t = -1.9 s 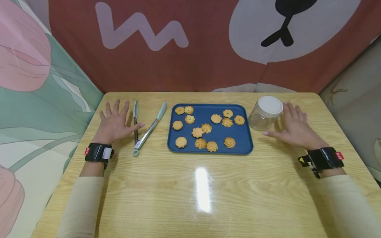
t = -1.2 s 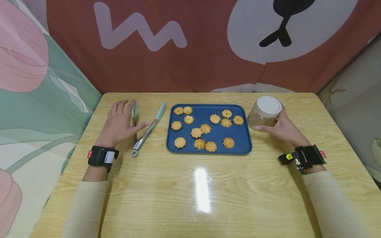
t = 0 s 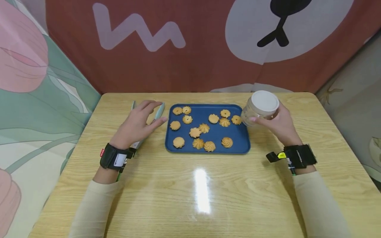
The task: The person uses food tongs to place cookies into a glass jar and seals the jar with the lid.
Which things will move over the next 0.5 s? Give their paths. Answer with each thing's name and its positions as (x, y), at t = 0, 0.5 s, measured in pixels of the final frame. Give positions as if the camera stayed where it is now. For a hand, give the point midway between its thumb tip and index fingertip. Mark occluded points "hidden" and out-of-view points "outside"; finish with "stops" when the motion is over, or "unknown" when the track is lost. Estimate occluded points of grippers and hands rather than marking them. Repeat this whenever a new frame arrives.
clear glass jar: (257, 113) (239, 127)
white round jar lid: (265, 101) (244, 112)
left hand: (166, 112) (195, 119)
right hand: (260, 108) (240, 121)

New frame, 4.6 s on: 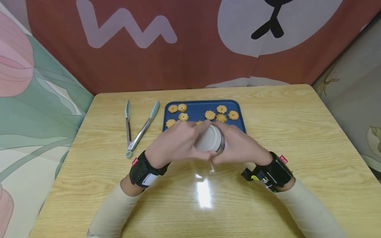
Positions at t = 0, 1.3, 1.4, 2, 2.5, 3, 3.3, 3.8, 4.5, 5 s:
clear glass jar: (215, 144) (217, 141) (218, 138) (236, 116) (255, 107) (260, 108) stops
white round jar lid: (208, 139) (207, 136) (206, 133) (201, 133) (214, 165) (216, 170) (215, 168) (215, 166) stops
left hand: (214, 143) (215, 132) (213, 129) (212, 131) (226, 164) (222, 173) (222, 172) (223, 169) (205, 135) (148, 106)
right hand: (209, 144) (212, 141) (214, 139) (231, 118) (250, 102) (259, 99) (258, 102) stops

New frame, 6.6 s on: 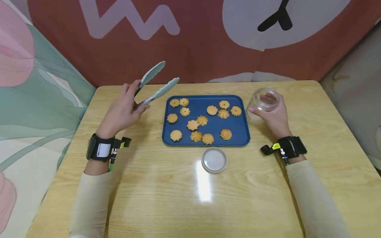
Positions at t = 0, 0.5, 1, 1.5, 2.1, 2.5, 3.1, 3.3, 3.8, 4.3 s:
metal tongs with mint tips: (143, 96) (136, 108) (144, 118) (149, 124) (148, 124) (147, 122) (147, 122) (147, 123) (147, 120) (153, 116)
round golden cookie: (172, 118) (172, 118) (172, 118) (172, 118) (172, 118) (172, 116) (172, 116) (172, 116) (173, 112) (180, 107)
left hand: (147, 94) (146, 106) (152, 116) (154, 129) (154, 127) (154, 125) (154, 125) (154, 125) (154, 123) (160, 117)

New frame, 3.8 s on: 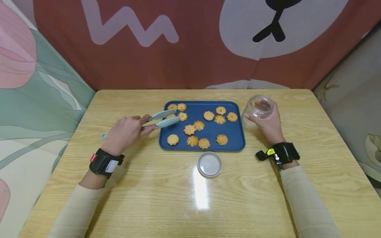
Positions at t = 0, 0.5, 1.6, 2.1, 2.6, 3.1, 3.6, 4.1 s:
metal tongs with mint tips: (145, 124) (151, 120) (176, 113) (188, 110) (201, 109) (211, 107) (224, 103) (235, 101)
round golden cookie: (170, 116) (178, 112) (202, 108) (216, 105) (227, 105) (238, 104) (251, 101) (260, 99)
left hand: (152, 126) (158, 121) (184, 115) (197, 110) (208, 109) (219, 108) (232, 105) (243, 102)

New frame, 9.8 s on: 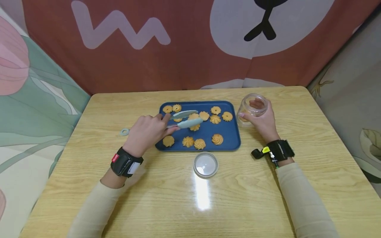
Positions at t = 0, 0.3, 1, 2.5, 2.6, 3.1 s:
metal tongs with mint tips: (168, 123) (171, 119) (190, 107) (221, 97) (223, 97) (228, 99)
flower-shaped golden cookie: (193, 117) (199, 113) (219, 102) (249, 95) (250, 95) (255, 98)
left hand: (173, 125) (175, 122) (196, 109) (227, 100) (228, 100) (233, 102)

